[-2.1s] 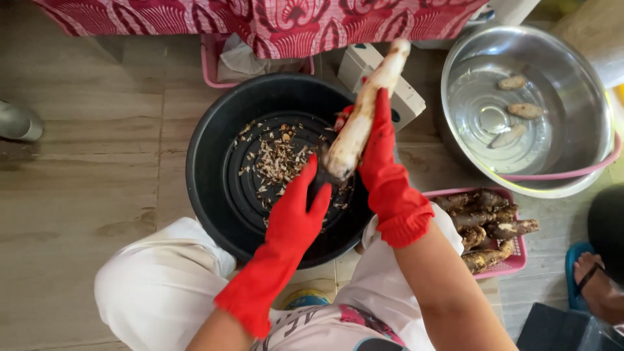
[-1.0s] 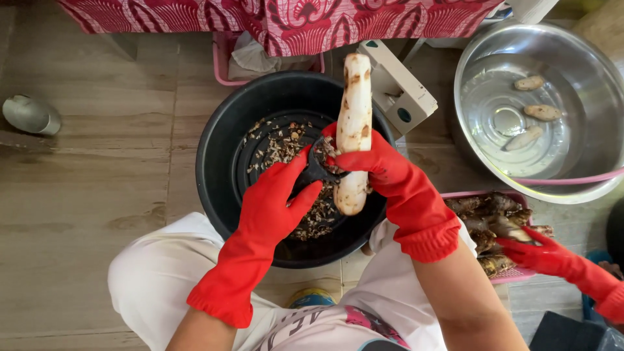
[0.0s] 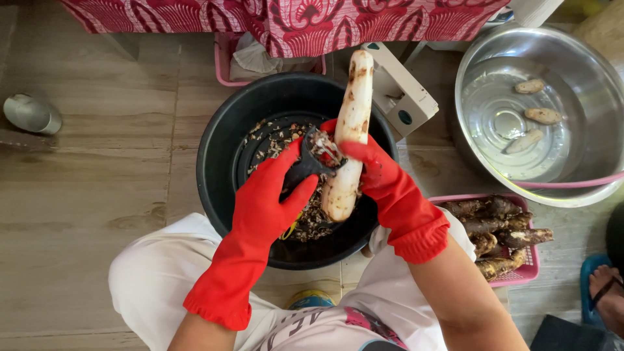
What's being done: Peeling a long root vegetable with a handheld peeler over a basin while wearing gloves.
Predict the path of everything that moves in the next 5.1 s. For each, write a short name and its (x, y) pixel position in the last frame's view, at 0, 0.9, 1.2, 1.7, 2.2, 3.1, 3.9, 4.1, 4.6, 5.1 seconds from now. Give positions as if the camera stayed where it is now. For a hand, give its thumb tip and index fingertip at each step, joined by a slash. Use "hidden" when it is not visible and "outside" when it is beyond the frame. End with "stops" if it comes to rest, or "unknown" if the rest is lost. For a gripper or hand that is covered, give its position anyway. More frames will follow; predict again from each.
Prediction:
long peeled root vegetable: (351, 135) (404, 110) (395, 110) (367, 126) (357, 144) (356, 146) (355, 145) (354, 141) stops
black handheld peeler: (308, 164) (321, 171) (327, 186) (328, 154) (329, 169) (314, 167) (312, 165) (310, 163) (328, 178) (333, 168)
left hand: (314, 180)/(299, 141) (328, 186)/(308, 156) (330, 200)/(315, 172) (342, 168)/(319, 131) (332, 185)/(320, 148) (317, 184)/(315, 145) (312, 182)/(307, 136) (310, 180)/(304, 137) (330, 194)/(317, 162) (336, 181)/(325, 153)
right hand: (342, 139)/(321, 122) (423, 94)/(391, 86) (430, 96)/(390, 82) (373, 110)/(343, 106) (355, 145)/(328, 131) (340, 164)/(326, 140) (337, 154)/(324, 134) (335, 154)/(325, 133) (366, 107)/(329, 112) (371, 106)/(340, 114)

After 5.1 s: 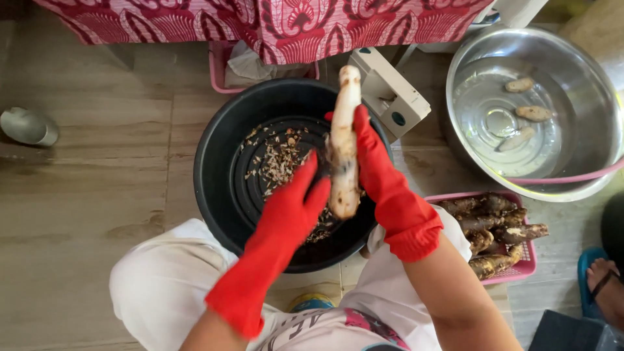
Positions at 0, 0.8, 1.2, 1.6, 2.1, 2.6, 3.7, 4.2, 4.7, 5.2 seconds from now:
long peeled root vegetable: (343, 141) (390, 116) (397, 120) (375, 99) (408, 95) (403, 93) (386, 86) (423, 91) (430, 86) (429, 92)
black handheld peeler: (326, 170) (326, 171) (305, 169) (332, 145) (318, 164) (341, 158) (318, 152) (342, 169) (328, 166) (327, 161)
left hand: (328, 182)/(318, 155) (324, 187)/(313, 154) (318, 183)/(314, 167) (345, 154)/(322, 131) (328, 178)/(309, 150) (344, 173)/(329, 143) (343, 163)/(317, 139) (345, 182)/(330, 151) (335, 186)/(320, 156) (334, 182)/(320, 152)
right hand: (360, 108)/(331, 117) (430, 89)/(401, 77) (442, 90)/(424, 71) (362, 108)/(353, 97) (396, 96)/(388, 84) (395, 92)/(383, 76) (391, 92)/(363, 79) (417, 85)/(396, 75) (431, 82)/(421, 62) (432, 85)/(421, 67)

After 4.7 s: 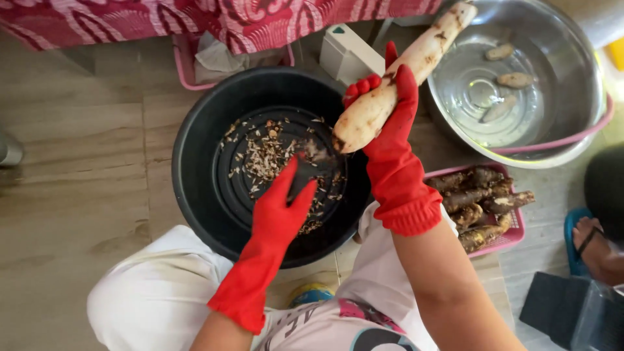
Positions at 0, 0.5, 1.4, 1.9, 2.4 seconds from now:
long peeled root vegetable: (402, 78) (401, 84) (380, 83) (348, 88) (342, 96)
black handheld peeler: (305, 170) (303, 166) (295, 154) (319, 139) (305, 147)
left hand: (314, 190)/(296, 160) (311, 186)/(294, 157) (295, 168)/(293, 142) (326, 154)/(311, 115) (309, 155)/(297, 125)
right hand: (402, 74)/(391, 52) (404, 77)/(392, 57) (409, 80)/(362, 61) (363, 82)/(321, 64) (354, 88)/(324, 78)

